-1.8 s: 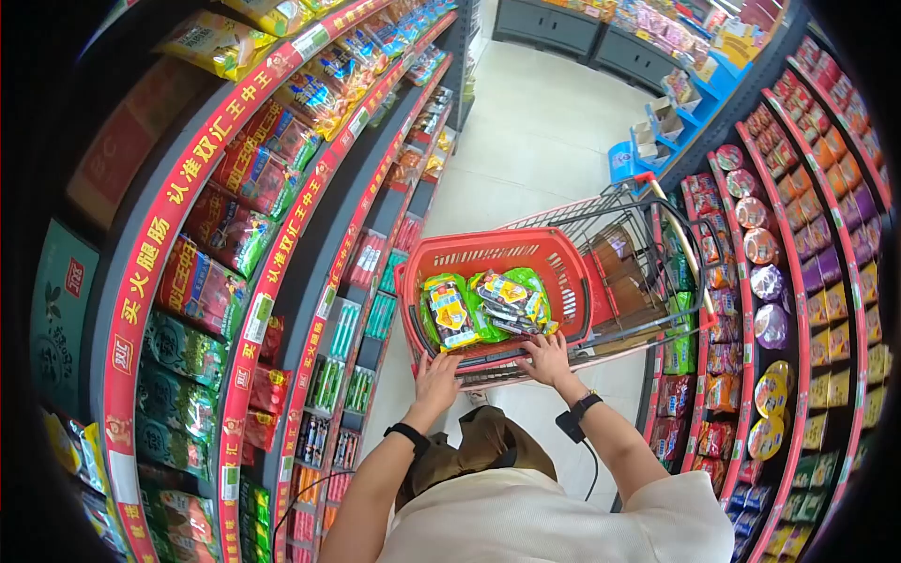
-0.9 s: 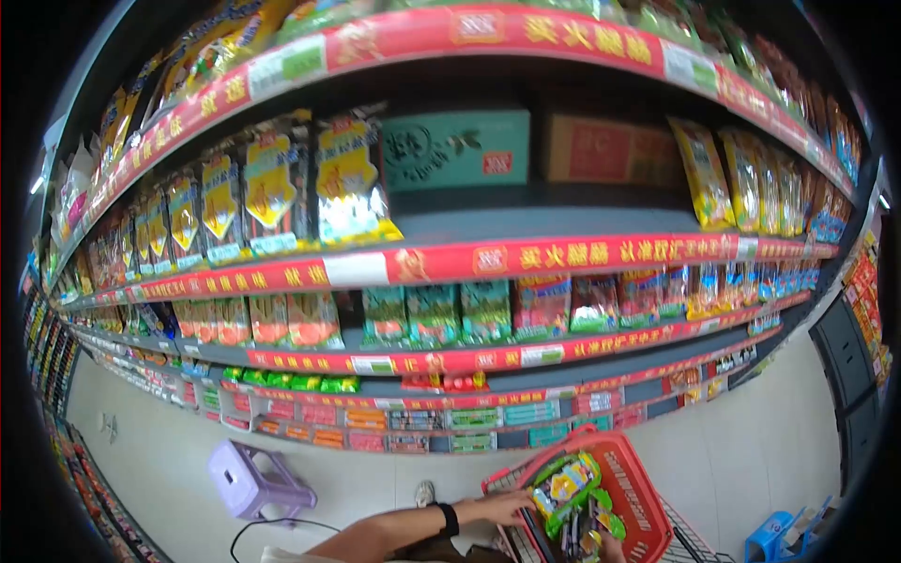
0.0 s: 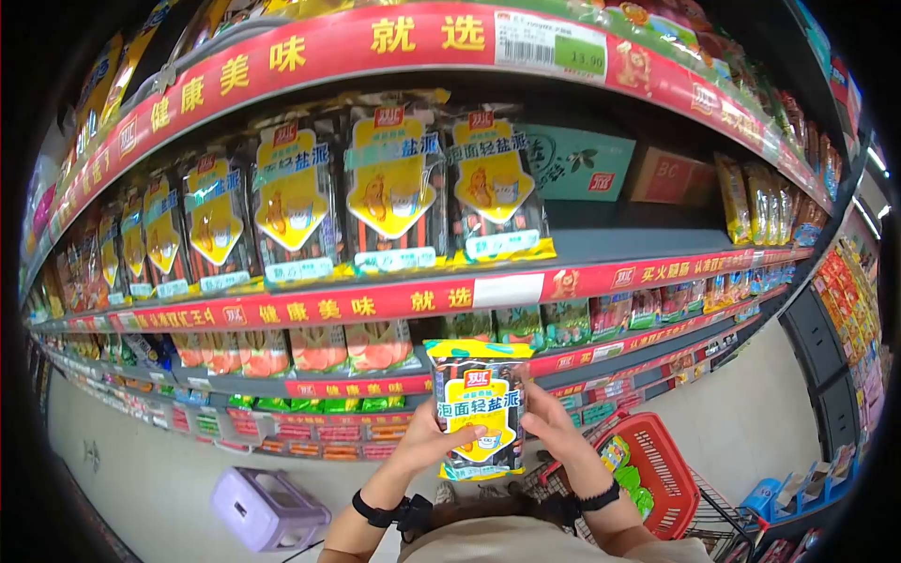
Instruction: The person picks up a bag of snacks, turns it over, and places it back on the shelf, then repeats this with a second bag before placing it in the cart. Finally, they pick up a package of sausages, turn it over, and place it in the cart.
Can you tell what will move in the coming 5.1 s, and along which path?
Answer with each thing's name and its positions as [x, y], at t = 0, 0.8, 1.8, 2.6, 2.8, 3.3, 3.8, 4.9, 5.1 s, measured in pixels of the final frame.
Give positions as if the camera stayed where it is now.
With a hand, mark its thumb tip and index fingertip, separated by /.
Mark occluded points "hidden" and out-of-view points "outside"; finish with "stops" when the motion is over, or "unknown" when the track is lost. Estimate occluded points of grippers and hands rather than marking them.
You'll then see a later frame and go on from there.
yellow and clear sausage pack: [479, 410] [481, 412] [492, 400] [438, 393] [314, 438] [296, 440] [313, 431] [328, 431] [328, 432]
left hand: [482, 428]/[475, 398] [487, 437]/[470, 399] [484, 439]/[477, 414] [397, 408]/[410, 373] [334, 399]/[361, 396] [312, 415]/[353, 416] [341, 404]/[373, 414] [346, 403]/[387, 414] [349, 405]/[389, 416]
right hand: [516, 417]/[506, 382] [515, 400]/[510, 359] [552, 381]/[532, 340] [482, 457]/[475, 416] [457, 503]/[429, 451] [462, 471]/[438, 440] [456, 464]/[435, 439] stops

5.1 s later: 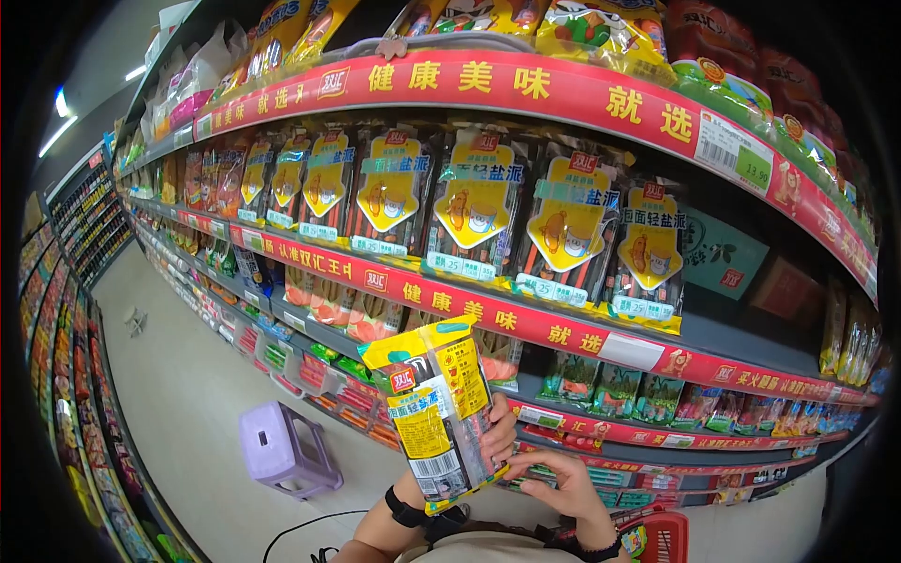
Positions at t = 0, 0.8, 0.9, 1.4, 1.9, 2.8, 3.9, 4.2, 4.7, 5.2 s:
yellow and clear sausage pack: [436, 414] [437, 417] [437, 417] [445, 414] [484, 419] [612, 449] [735, 397] [745, 286] [709, 270] [709, 271]
left hand: [461, 399]/[490, 421] [459, 400]/[489, 425] [458, 399]/[490, 426] [467, 394]/[496, 425] [476, 426]/[517, 407] [598, 403]/[616, 424] [683, 431]/[696, 389] [692, 349]/[707, 305] [677, 349]/[690, 295] [673, 352]/[691, 299]
right hand: [520, 484]/[513, 460] [519, 490]/[513, 466] [519, 490]/[514, 466] [522, 486]/[517, 464] [533, 492]/[537, 441] [575, 521]/[632, 455] [738, 423]/[740, 402] [758, 291]/[753, 287] [718, 279]/[718, 267] [720, 285]/[743, 264]

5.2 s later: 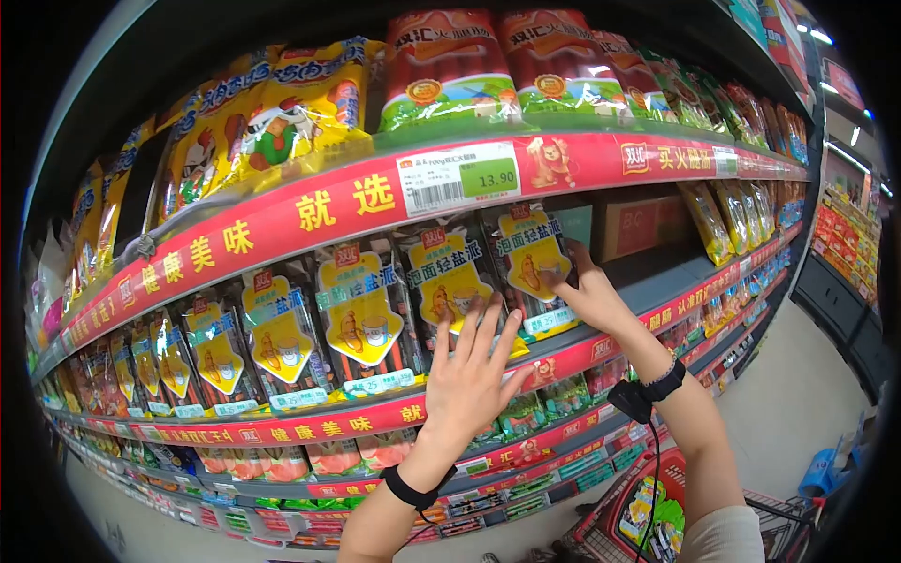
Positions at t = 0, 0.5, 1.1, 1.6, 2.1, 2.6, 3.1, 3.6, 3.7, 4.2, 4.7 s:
yellow and clear sausage pack: [534, 267] [550, 255] hidden hidden [531, 268] stops
yellow and clear sausage pack: [641, 510] [641, 510] [641, 510] [641, 510] [641, 510] [641, 510] [669, 499] [709, 481] [714, 460] [628, 444] [622, 460]
left hand: [527, 369]/[514, 316] [526, 369]/[511, 319] [527, 356]/[503, 327] [523, 365]/[507, 318] [516, 356]/[521, 315] [523, 380]/[518, 338] [545, 507]/[545, 485] [599, 508]/[600, 484] [620, 505]/[620, 477] [625, 470]/[617, 450] [589, 454]/[578, 425]
right hand: [547, 278]/[565, 240] [560, 272]/[582, 280] [590, 272]/[615, 240] [641, 447]/[649, 426] [652, 547]/[664, 542] [649, 543]/[644, 530] [625, 473]/[619, 462] [712, 511]/[713, 491] [713, 503]/[716, 474] [638, 492]/[639, 457] [627, 494]/[628, 464]

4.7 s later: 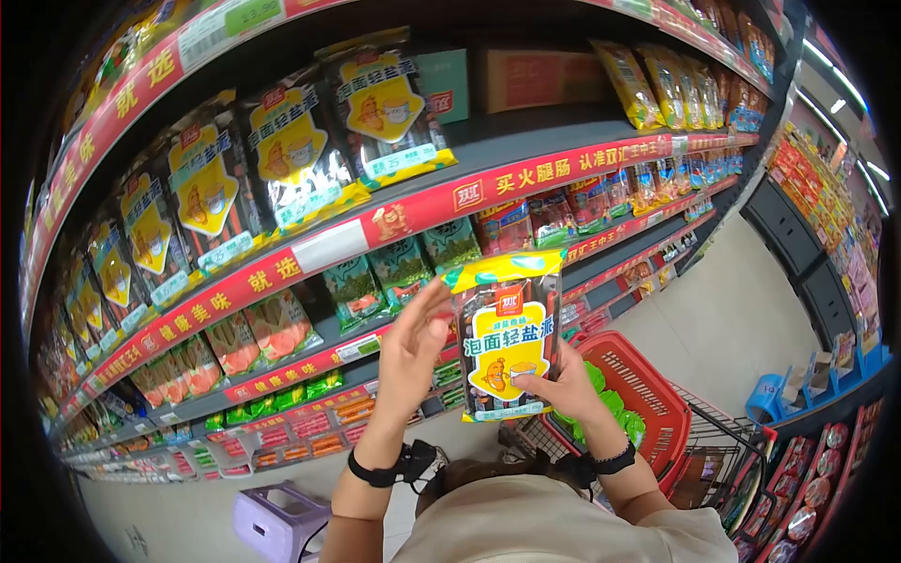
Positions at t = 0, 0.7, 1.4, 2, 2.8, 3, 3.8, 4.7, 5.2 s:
yellow and clear sausage pack: [507, 336] [413, 351] [405, 370] [414, 372] [442, 385] [453, 385] [413, 335] [354, 309] [372, 294]
left hand: [446, 322]/[440, 287] [395, 340]/[434, 325] [381, 356]/[448, 344] [399, 362]/[474, 341] [431, 394]/[491, 349] [427, 382]/[498, 349] [400, 327]/[461, 324] [363, 360]/[306, 340] [372, 354]/[346, 332]
right hand: [516, 381]/[518, 343] [463, 434]/[445, 378] [475, 393]/[442, 379] [524, 419]/[468, 414] [552, 403]/[509, 412] [560, 395]/[515, 405] [509, 294]/[482, 311] [420, 318]/[402, 297] [436, 304]/[416, 287]

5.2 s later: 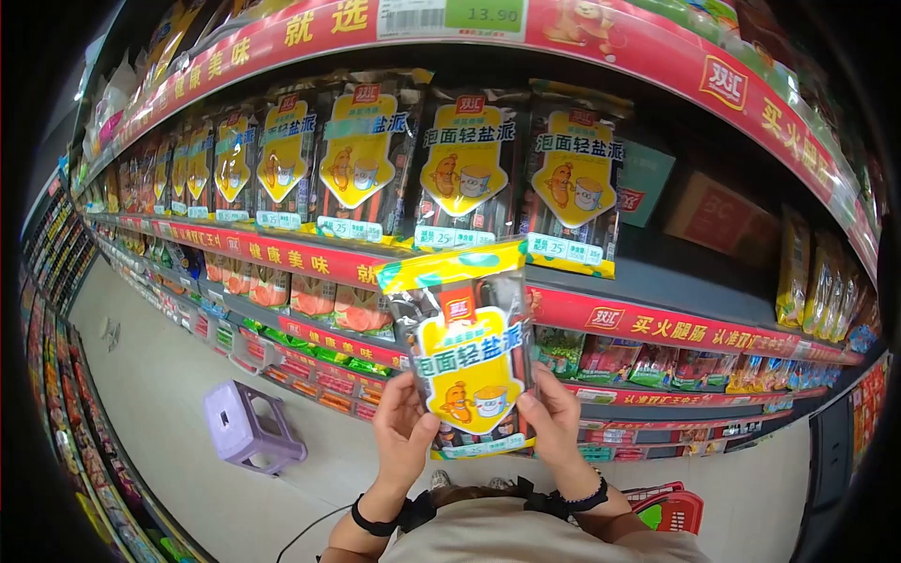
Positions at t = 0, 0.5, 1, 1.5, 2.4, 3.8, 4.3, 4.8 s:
yellow and clear sausage pack: [573, 180] [573, 180] [573, 182] [676, 213] [703, 252] [663, 239] [582, 183] [580, 197]
yellow and clear sausage pack: [466, 352] [368, 409] [353, 428] [376, 418] [374, 417] [395, 396] [406, 403] [424, 396]
left hand: [431, 410]/[421, 371] [346, 409]/[399, 385] [357, 396]/[402, 404] [405, 385]/[443, 390] [412, 375]/[446, 384] [408, 414]/[448, 404] [403, 385]/[458, 412] [431, 400]/[481, 391]
right hand: [515, 402]/[508, 373] [654, 266]/[662, 221] [589, 179]/[592, 178] [680, 185]/[647, 192] [710, 244]/[675, 257] [672, 223]/[605, 241] [611, 167]/[595, 170] [615, 283]/[639, 224]

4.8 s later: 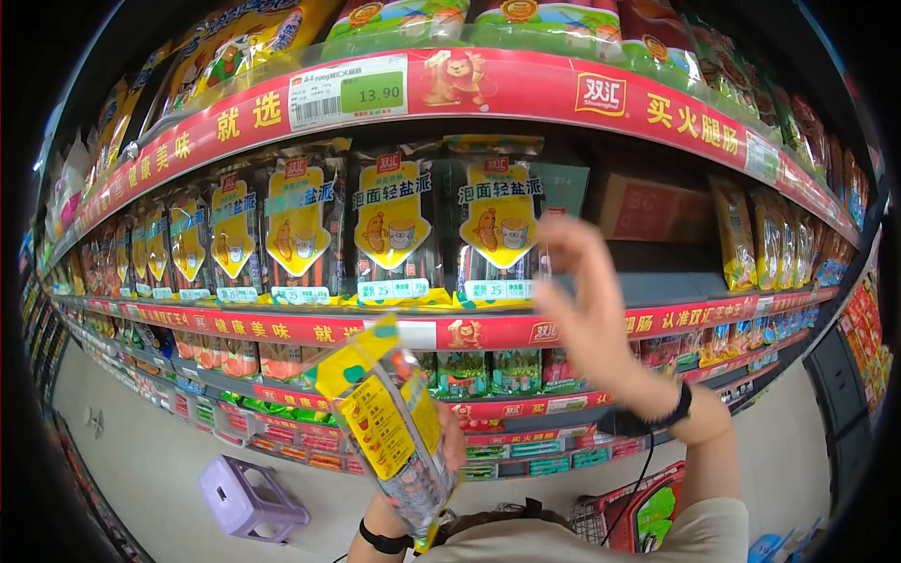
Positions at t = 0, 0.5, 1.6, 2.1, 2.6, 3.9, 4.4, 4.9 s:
yellow and clear sausage pack: [394, 434] [622, 257] [592, 229] stops
yellow and clear sausage pack: hidden [658, 550] [658, 550] [658, 550] [680, 559] [446, 539] [257, 483] [267, 466]
left hand: [396, 433]/[442, 419] [603, 302]/[581, 230] unknown
right hand: [536, 300]/[549, 243] [654, 264]/[645, 245] unknown

